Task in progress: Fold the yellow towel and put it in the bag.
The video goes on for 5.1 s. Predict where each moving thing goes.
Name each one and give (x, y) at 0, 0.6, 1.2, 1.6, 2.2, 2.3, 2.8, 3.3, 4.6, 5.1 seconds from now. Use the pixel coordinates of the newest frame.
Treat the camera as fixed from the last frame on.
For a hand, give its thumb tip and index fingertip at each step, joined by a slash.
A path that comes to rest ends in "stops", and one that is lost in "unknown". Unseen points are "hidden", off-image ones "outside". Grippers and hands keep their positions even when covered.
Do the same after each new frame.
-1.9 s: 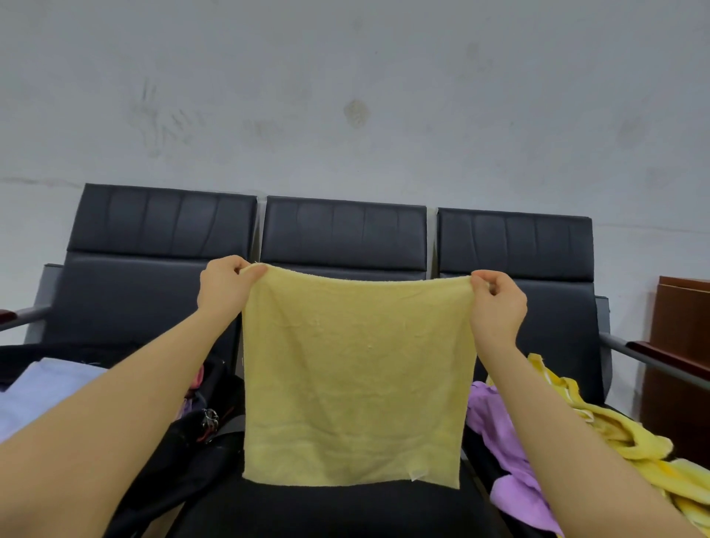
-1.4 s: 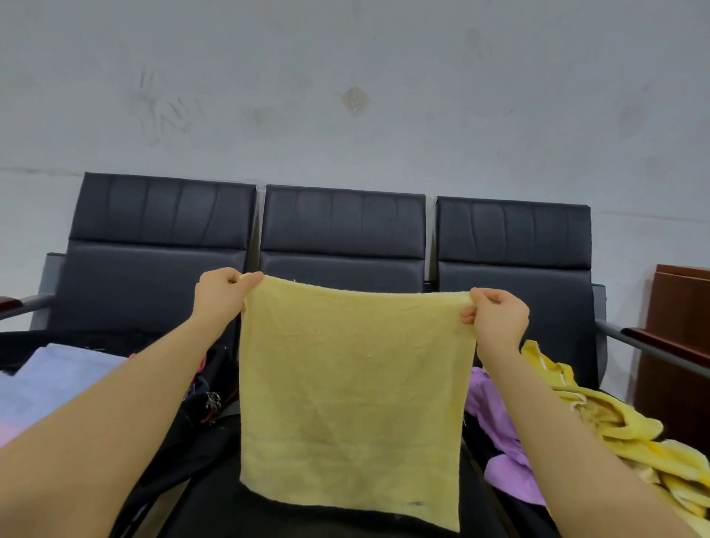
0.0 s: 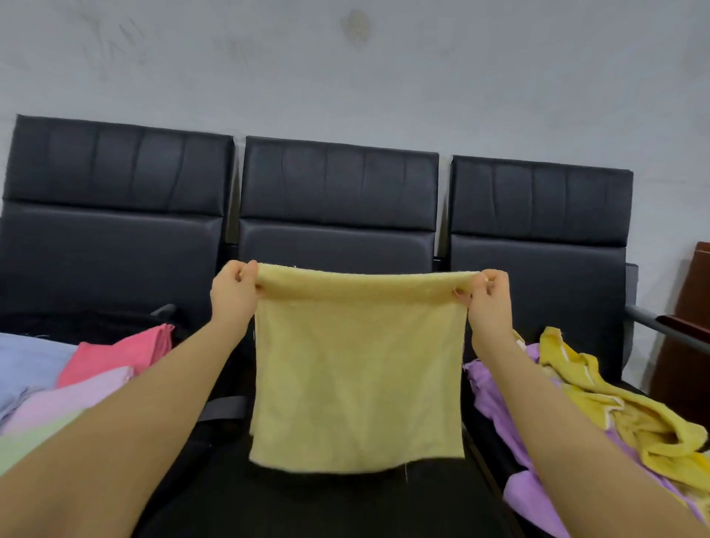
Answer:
pale yellow towel: (358, 369) (354, 423) (352, 457) (346, 448) (349, 482) (353, 494) (352, 504) (321, 506) (349, 500) (319, 481)
left hand: (252, 261)/(255, 280) (240, 370)/(242, 387) (255, 392)/(245, 405) (266, 380)/(257, 378) (303, 463)/(295, 426) (303, 476)/(296, 439) (268, 477)/(265, 443) (263, 444)/(263, 415) (324, 487)/(320, 456) (297, 467)/(296, 435)
right hand: (480, 277)/(476, 278) (477, 374)/(475, 376) (455, 399)/(452, 401) (427, 380)/(425, 379) (384, 467)/(391, 433) (388, 479)/(396, 444) (385, 486)/(377, 460) (329, 507)/(328, 470) (364, 476)/(363, 453) (339, 477)/(341, 455)

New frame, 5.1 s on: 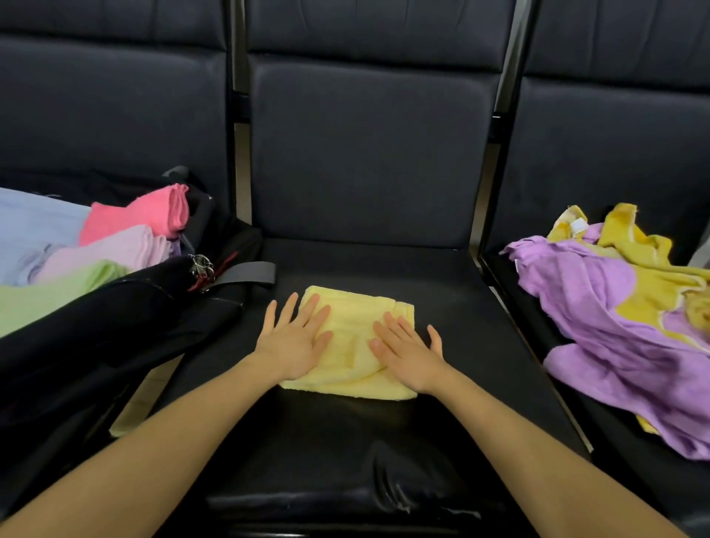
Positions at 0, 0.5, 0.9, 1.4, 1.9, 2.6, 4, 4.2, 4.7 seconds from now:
pale yellow towel: (353, 343) (353, 346) (352, 345) (362, 347) (374, 352) (377, 347) (182, 243) (107, 217) (17, 196)
left hand: (330, 329)/(328, 301) (325, 370)/(326, 357) (336, 385)/(325, 366) (345, 378)/(326, 357) (343, 348)/(339, 345) (340, 311)/(326, 304) (120, 218)/(118, 202) (46, 237)/(38, 216) outside
right hand: (373, 339)/(374, 322) (362, 365)/(364, 355) (369, 395)/(375, 379) (390, 353)/(394, 363) (397, 395)/(407, 369) (413, 327)/(429, 320) (229, 203)/(255, 206) (144, 176)/(174, 183) (33, 166)/(61, 174)

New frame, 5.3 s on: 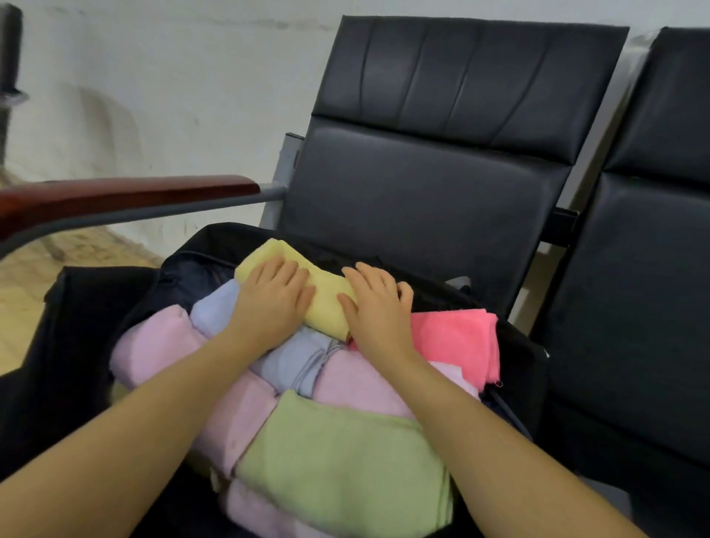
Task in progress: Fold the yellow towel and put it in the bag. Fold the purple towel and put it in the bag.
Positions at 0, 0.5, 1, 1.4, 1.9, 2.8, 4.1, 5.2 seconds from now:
pale yellow towel: (311, 291) (315, 290) (297, 280) stops
left hand: (310, 283)/(296, 284) (313, 288)/(315, 264) (424, 342)/(407, 324) outside unknown
right hand: (341, 292)/(346, 283) (333, 318)/(337, 294) (474, 364)/(463, 340) outside unknown

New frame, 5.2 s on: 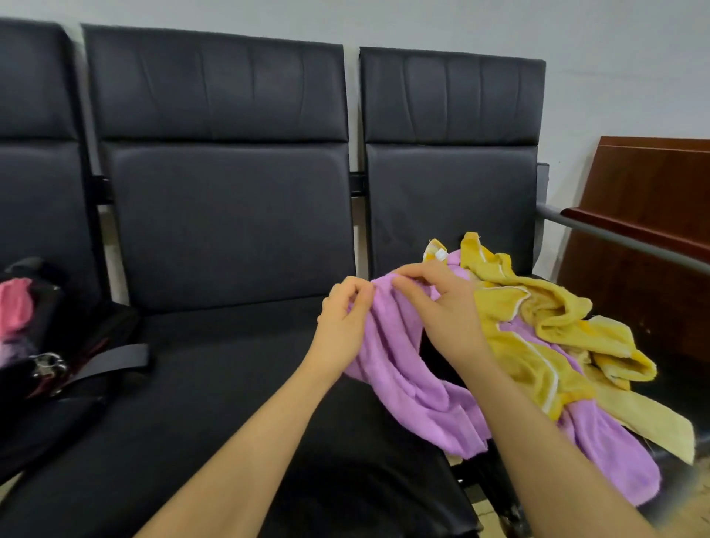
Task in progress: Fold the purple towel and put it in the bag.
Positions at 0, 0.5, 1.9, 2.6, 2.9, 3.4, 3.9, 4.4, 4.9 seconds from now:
purple towel: (405, 366) (283, 417) (210, 416) (155, 443) (167, 443) (162, 453) (162, 387) (135, 280) (145, 328)
left hand: (373, 284)/(380, 297) (225, 350)/(228, 366) (150, 321)/(155, 322) (170, 321)/(177, 314) (182, 351)/(183, 354) (128, 318)/(138, 303) (91, 223)/(92, 198) outside (12, 140)/(21, 92)
right hand: (395, 276)/(392, 277) (267, 359)/(263, 359) (266, 316)/(256, 307) (190, 351)/(186, 347) (213, 338)/(211, 344) (252, 317)/(239, 311) (297, 210)/(296, 187) (358, 106)/(371, 66) (356, 143)/(366, 104)

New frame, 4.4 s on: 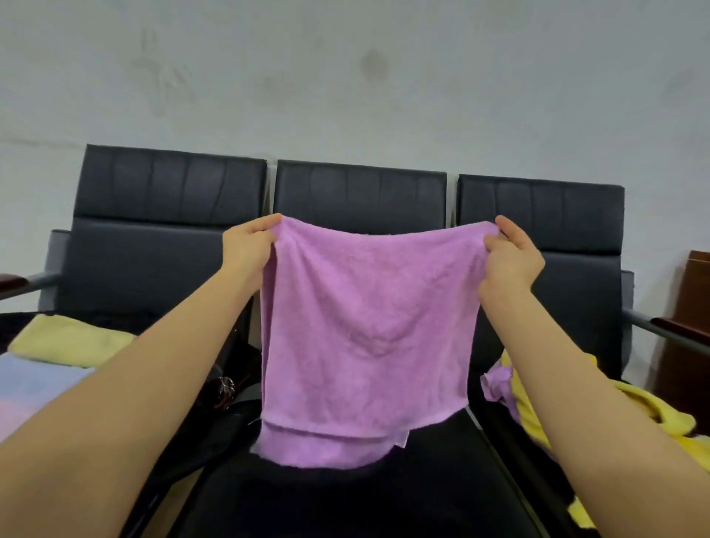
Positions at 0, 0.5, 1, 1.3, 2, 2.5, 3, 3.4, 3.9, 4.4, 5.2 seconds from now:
purple towel: (368, 338) (372, 365) (376, 352) (377, 365) (371, 361) (373, 373) (378, 404) (387, 384) (382, 372) (373, 331) (371, 443)
left hand: (276, 239)/(281, 217) (285, 248)/(290, 222) (276, 249)/(285, 227) (286, 241)/(281, 221) (272, 237)/(266, 247) (262, 251)/(258, 239) (271, 291)/(274, 287) (276, 264)/(273, 267) (294, 275)/(296, 276) (280, 297)/(281, 299) (288, 393)/(281, 398)
right hand: (488, 244)/(497, 220) (487, 266)/(493, 242) (496, 283)/(502, 252) (498, 265)/(510, 247) (506, 258)/(501, 254) (516, 249)/(514, 238) (510, 279)/(505, 270) (520, 264)/(511, 260) (478, 278)/(474, 276) (480, 303)/(477, 299) (460, 391)/(456, 393)

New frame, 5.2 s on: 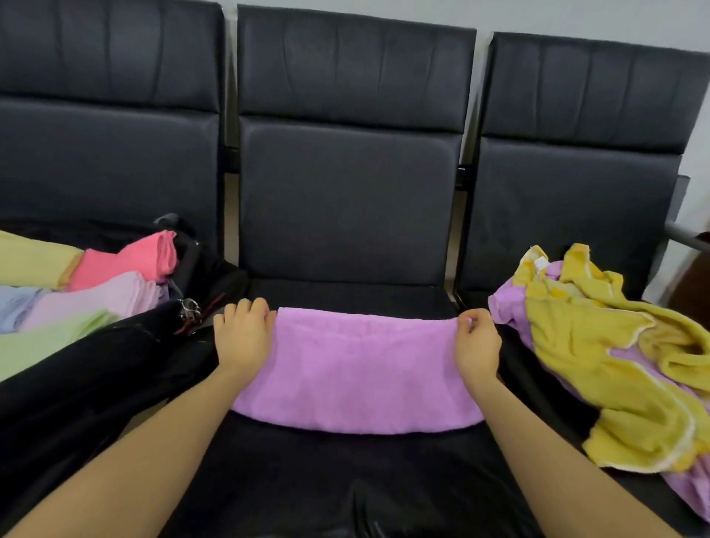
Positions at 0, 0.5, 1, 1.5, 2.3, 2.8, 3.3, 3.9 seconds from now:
purple towel: (362, 372) (364, 367) (361, 380) (359, 402) (341, 398) (349, 404) (393, 405) (367, 402)
left hand: (265, 317)/(258, 322) (285, 319)/(279, 305) (329, 368)/(322, 336) (309, 372)/(300, 349) (276, 349)/(275, 325) (333, 354)/(334, 342) (400, 330)/(399, 322) (344, 391)/(348, 363)
right hand: (469, 317)/(463, 318) (440, 310)/(444, 300) (390, 369)/(395, 338) (394, 387)/(393, 366) (347, 397)/(346, 366) (388, 397)/(384, 368) (430, 368)/(425, 354) (387, 377)/(385, 356)

